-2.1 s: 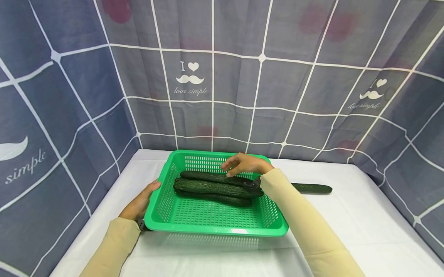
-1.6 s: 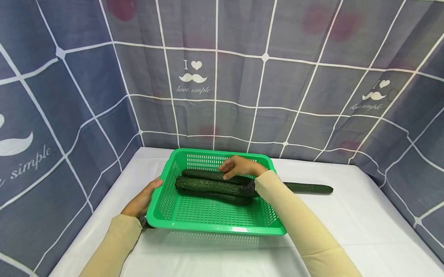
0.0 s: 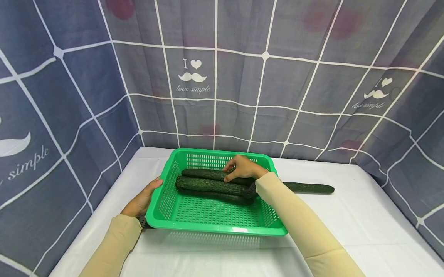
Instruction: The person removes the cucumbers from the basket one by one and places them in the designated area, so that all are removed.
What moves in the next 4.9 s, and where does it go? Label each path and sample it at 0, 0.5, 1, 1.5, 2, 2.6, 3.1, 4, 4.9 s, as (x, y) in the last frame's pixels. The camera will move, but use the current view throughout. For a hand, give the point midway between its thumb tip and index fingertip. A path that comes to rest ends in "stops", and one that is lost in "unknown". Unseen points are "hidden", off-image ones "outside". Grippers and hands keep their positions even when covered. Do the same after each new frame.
smooth dark green cucumber: (217, 175) (217, 172) (218, 168) (217, 165) (219, 162) (229, 160) (242, 163) (264, 168) (284, 173)
right hand: (221, 178) (221, 174) (223, 170) (225, 167) (229, 163) (242, 161) (255, 164) (277, 171) (296, 175)

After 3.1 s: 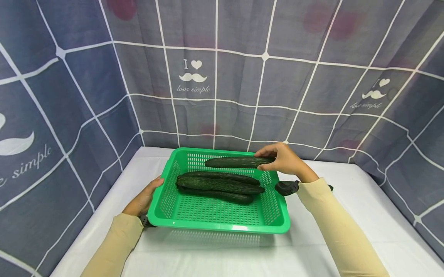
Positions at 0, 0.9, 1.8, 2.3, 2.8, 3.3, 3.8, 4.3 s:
smooth dark green cucumber: (242, 162) (264, 167) (284, 172) (295, 174) (305, 177) (315, 181) (316, 187) (312, 191)
right hand: (255, 164) (276, 170) (296, 174) (308, 177) (318, 180) (330, 185) (330, 191) (320, 195)

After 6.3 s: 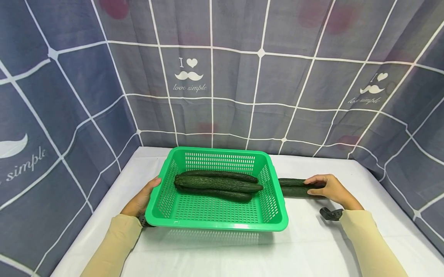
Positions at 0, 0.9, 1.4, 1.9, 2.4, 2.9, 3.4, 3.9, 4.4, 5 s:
right hand: (306, 189) (300, 179) (293, 177) (284, 174) (272, 173) (259, 173) (246, 168) (237, 167) (226, 167) (219, 173)

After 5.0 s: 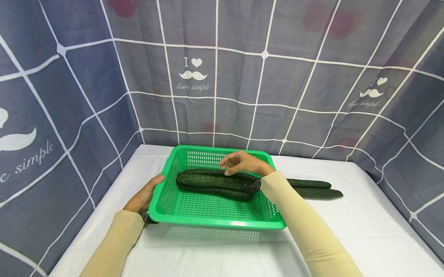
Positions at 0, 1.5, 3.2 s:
right hand: (221, 171) (223, 186) (225, 178)

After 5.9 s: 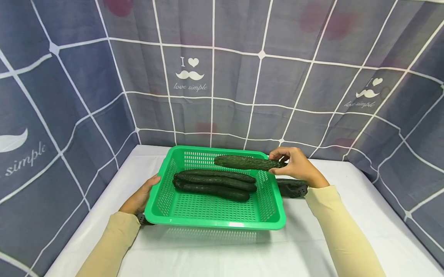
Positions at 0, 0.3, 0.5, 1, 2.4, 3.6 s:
bumpy green cucumber: (252, 163) (261, 163) (266, 164) (277, 166) (310, 173) (305, 194)
right hand: (269, 167) (278, 167) (283, 169) (294, 171) (324, 177) (316, 199)

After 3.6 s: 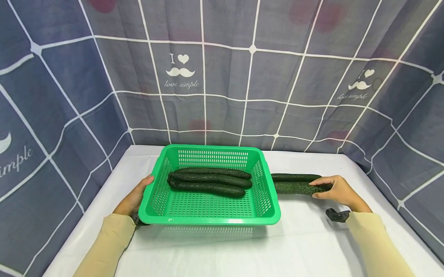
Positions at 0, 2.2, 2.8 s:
right hand: (311, 193) (304, 198) (301, 192)

